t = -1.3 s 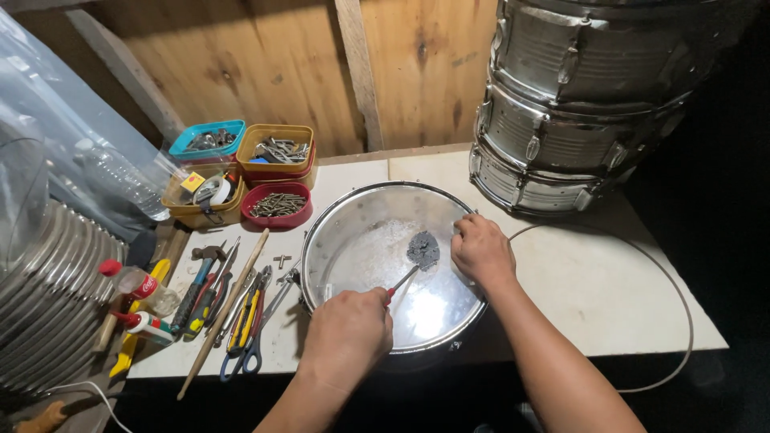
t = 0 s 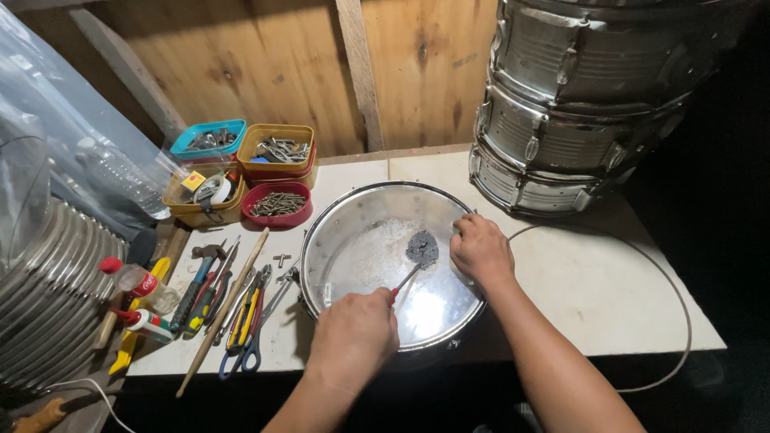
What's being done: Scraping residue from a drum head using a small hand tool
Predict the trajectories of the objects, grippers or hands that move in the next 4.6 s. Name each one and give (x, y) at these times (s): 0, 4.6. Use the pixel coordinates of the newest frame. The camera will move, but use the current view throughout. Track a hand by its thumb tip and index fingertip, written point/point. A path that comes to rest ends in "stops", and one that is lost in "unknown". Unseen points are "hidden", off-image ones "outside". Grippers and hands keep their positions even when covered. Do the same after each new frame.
red-handled screwdriver: (399, 286) (366, 283)
snare drum with clear head and gray patch: (395, 267) (381, 247)
left hand: (389, 309)/(384, 308) (351, 317)/(357, 293)
right hand: (457, 235)/(454, 226) (487, 209)/(485, 199)

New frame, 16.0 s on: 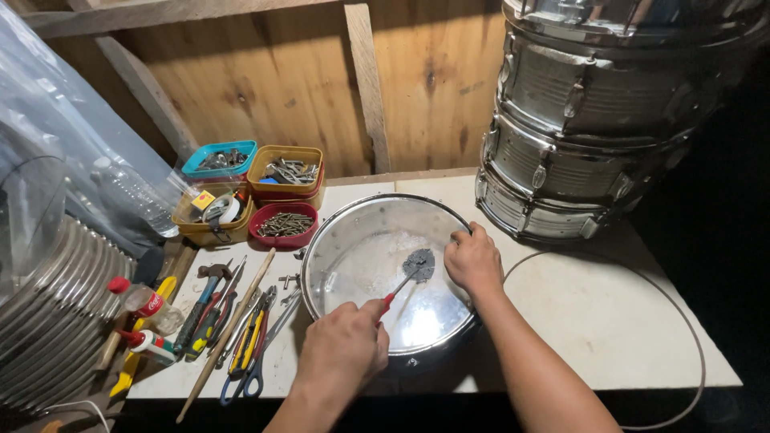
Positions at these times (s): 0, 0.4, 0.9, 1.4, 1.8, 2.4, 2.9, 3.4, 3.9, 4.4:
left hand: (378, 330)/(378, 311) (381, 337)/(380, 323) (385, 333)/(386, 318) (383, 336)/(383, 324) (378, 335)/(390, 318) (384, 337)/(388, 326) (379, 329)/(378, 319) (383, 332)/(381, 323) (387, 341)/(387, 324) (387, 340)/(388, 329)

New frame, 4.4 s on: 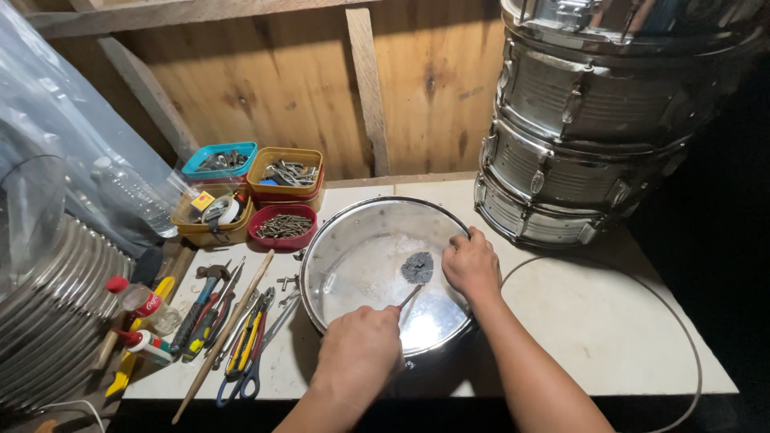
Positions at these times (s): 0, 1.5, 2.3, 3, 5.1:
red-handled screwdriver: (401, 307) (403, 303) (405, 302) (404, 304) (275, 296)
snare drum with clear head and gray patch: (390, 278) (391, 278) (389, 278) (389, 279) (349, 284)
left hand: (384, 343)/(386, 331) (381, 335)/(388, 326) (384, 344)/(390, 332) (385, 335)/(389, 327) (291, 320)/(290, 324)

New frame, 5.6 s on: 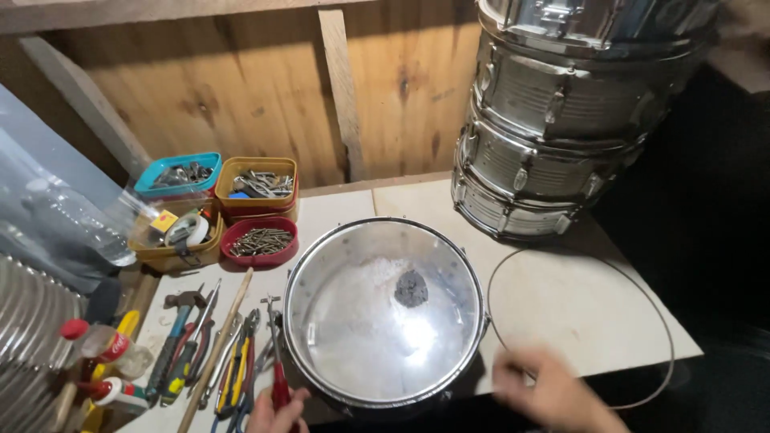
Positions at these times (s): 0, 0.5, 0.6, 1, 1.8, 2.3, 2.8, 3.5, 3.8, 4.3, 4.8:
red-handled screwdriver: (278, 364) (358, 350) (365, 345) (378, 338) (379, 325) (386, 334) (382, 326) (392, 334) (387, 327) (395, 335) (392, 334)
snare drum with clear head and gray patch: (385, 313) (385, 313) (385, 313) (397, 305) (405, 305) (402, 306) (403, 308) stops
left hand: (300, 402)/(292, 395) (340, 386)/(337, 359) (345, 382)/(349, 357) (363, 382)/(369, 351) (364, 367)/(364, 339) (374, 370)/(378, 342) (369, 363)/(369, 342) (383, 373)/(380, 349) (376, 368)/(377, 339) (387, 373)/(387, 349) (383, 368)/(381, 344)
right hand: (493, 386)/(502, 386) outside (500, 418)/(520, 420) (436, 247)/(445, 231) stops

